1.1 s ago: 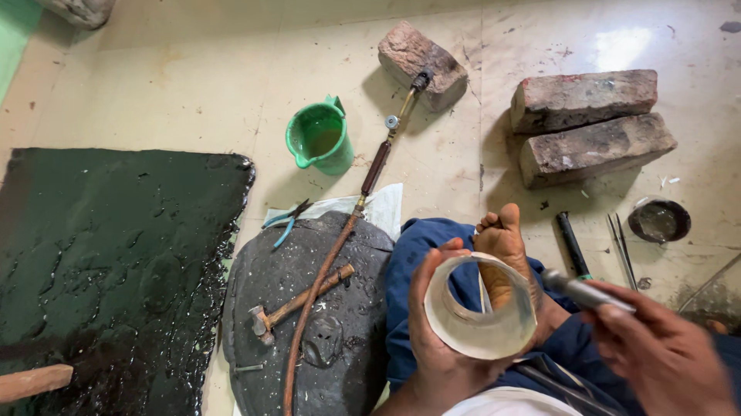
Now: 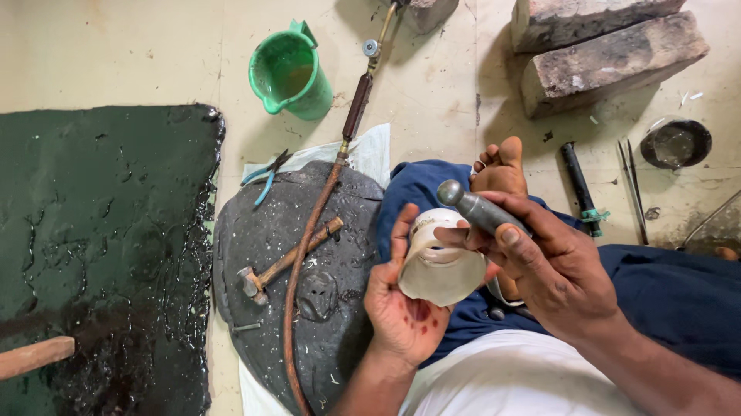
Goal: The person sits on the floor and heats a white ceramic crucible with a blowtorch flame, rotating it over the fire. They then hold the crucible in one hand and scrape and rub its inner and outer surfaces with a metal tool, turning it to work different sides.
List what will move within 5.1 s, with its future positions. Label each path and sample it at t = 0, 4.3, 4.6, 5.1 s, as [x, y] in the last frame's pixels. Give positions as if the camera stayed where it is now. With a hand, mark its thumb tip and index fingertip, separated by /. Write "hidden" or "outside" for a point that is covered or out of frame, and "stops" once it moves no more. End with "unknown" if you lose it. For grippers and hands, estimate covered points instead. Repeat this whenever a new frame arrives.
white ceramic crucible: [441, 259] [479, 217] [450, 222] [460, 219]
flat metal scraping tool: hidden hidden [544, 269] [482, 249]
left hand: [393, 254]/[412, 212] [450, 199]/[470, 182] [423, 208]/[430, 196] [435, 203]/[438, 196]

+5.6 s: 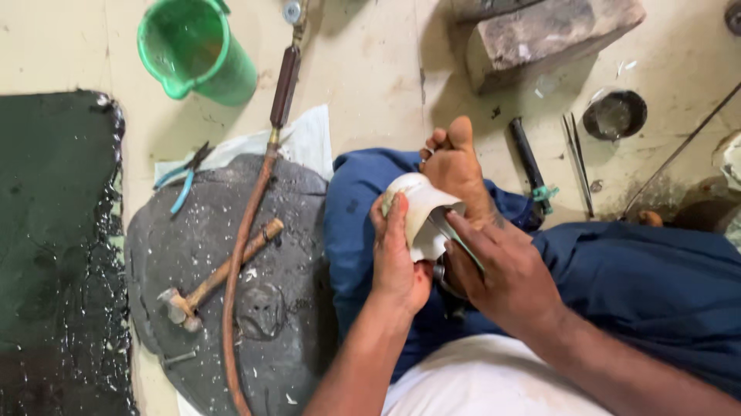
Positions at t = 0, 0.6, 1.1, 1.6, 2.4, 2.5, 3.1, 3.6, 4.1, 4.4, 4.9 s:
left hand: [395, 200]/[397, 189] [394, 200]/[399, 189] [396, 201]/[400, 189] [390, 203]/[398, 192] [413, 190]/[407, 176] [415, 192]/[408, 177] [409, 195]/[403, 176] [408, 195]/[402, 177] [415, 194]/[407, 177] [414, 194]/[406, 177] [401, 198]/[400, 179]

